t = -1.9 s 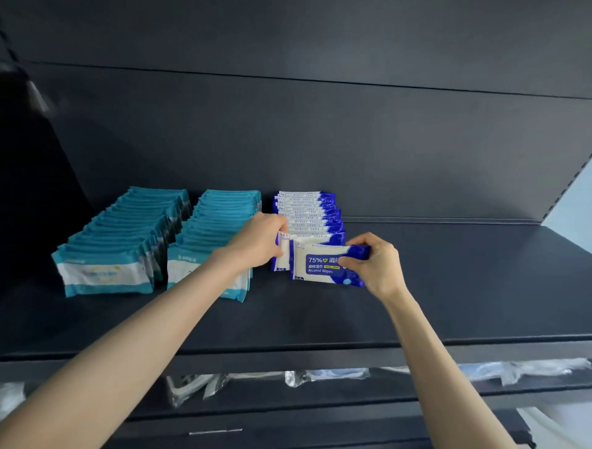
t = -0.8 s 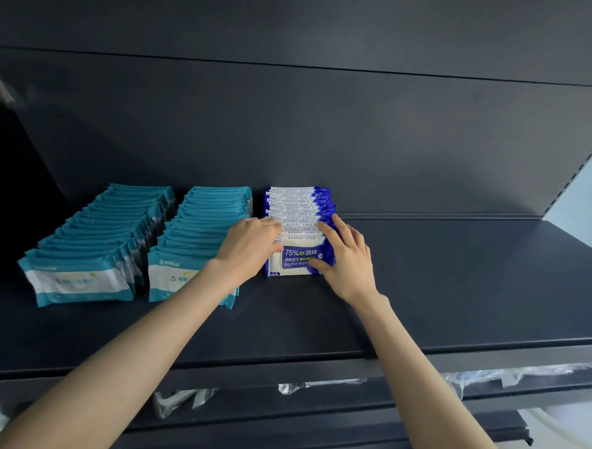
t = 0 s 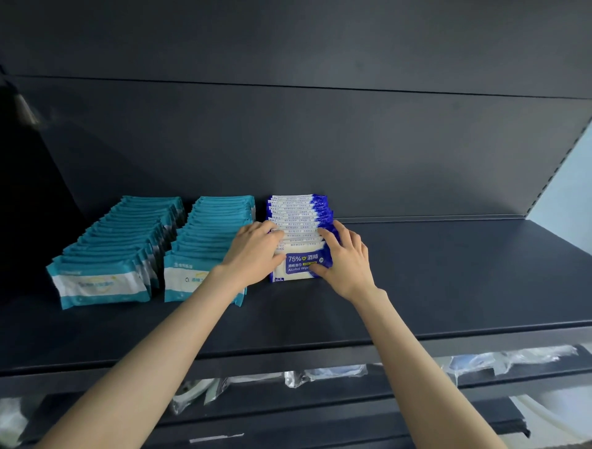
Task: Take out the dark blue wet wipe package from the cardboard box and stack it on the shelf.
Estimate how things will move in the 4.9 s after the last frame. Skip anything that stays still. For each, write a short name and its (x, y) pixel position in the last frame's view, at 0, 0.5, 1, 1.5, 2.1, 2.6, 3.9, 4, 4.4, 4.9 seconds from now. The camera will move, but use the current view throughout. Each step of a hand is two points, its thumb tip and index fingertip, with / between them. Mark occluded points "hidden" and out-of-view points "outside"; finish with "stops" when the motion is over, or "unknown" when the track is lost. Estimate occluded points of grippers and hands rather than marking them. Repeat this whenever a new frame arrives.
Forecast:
left hand: (287, 247)/(284, 229) (329, 300)/(331, 280) outside unknown
right hand: (310, 262)/(321, 226) (391, 323)/(402, 305) outside unknown

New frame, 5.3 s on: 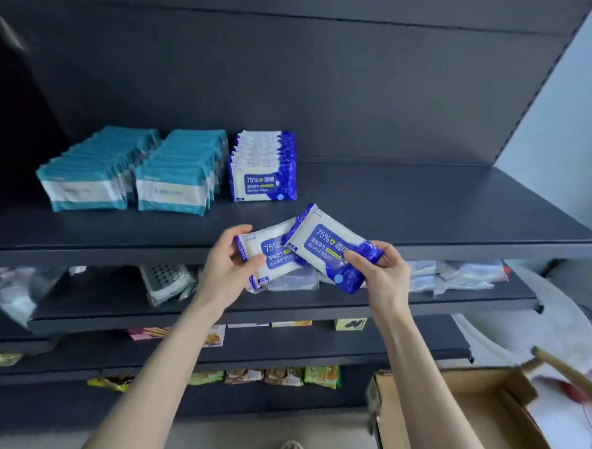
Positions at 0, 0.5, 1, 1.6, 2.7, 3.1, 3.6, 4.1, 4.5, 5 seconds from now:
blue and white wet wipe pack: (275, 253) (253, 187) (259, 179) hidden hidden hidden hidden hidden hidden hidden
blue and white wet wipe pack: (333, 248) (295, 186) (262, 190) stops
left hand: (263, 258)/(254, 230) (240, 176)/(240, 165) (241, 177)/(237, 158) (241, 169)/(236, 157) (241, 163)/(243, 147) (318, 203)/(323, 196) outside outside outside outside
right hand: (344, 251)/(359, 246) (304, 181)/(318, 173) (269, 178)/(281, 169) (266, 182)/(281, 149) (273, 174)/(286, 153) (354, 225)/(364, 218) outside outside outside outside

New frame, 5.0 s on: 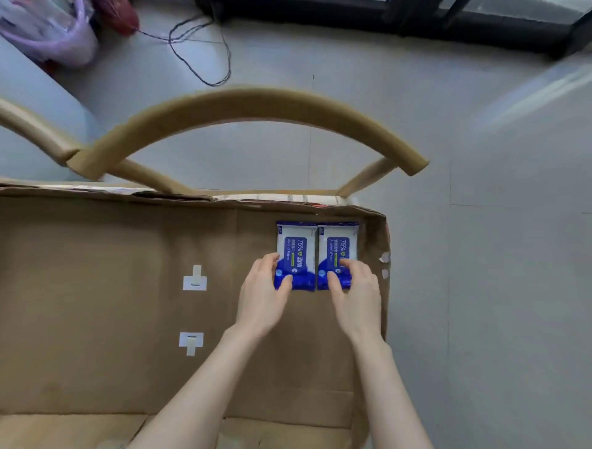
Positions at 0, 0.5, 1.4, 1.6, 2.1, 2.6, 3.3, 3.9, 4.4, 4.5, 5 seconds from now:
blue and white wet wipe pack: (296, 256) (297, 260) outside outside hidden hidden hidden hidden hidden hidden hidden
blue and white wet wipe pack: (338, 256) (336, 258) (159, 443) outside hidden hidden hidden hidden hidden hidden hidden
left hand: (288, 272)/(279, 251) (298, 256)/(282, 249) outside outside unknown
right hand: (331, 269)/(341, 255) (328, 259)/(355, 238) outside outside unknown

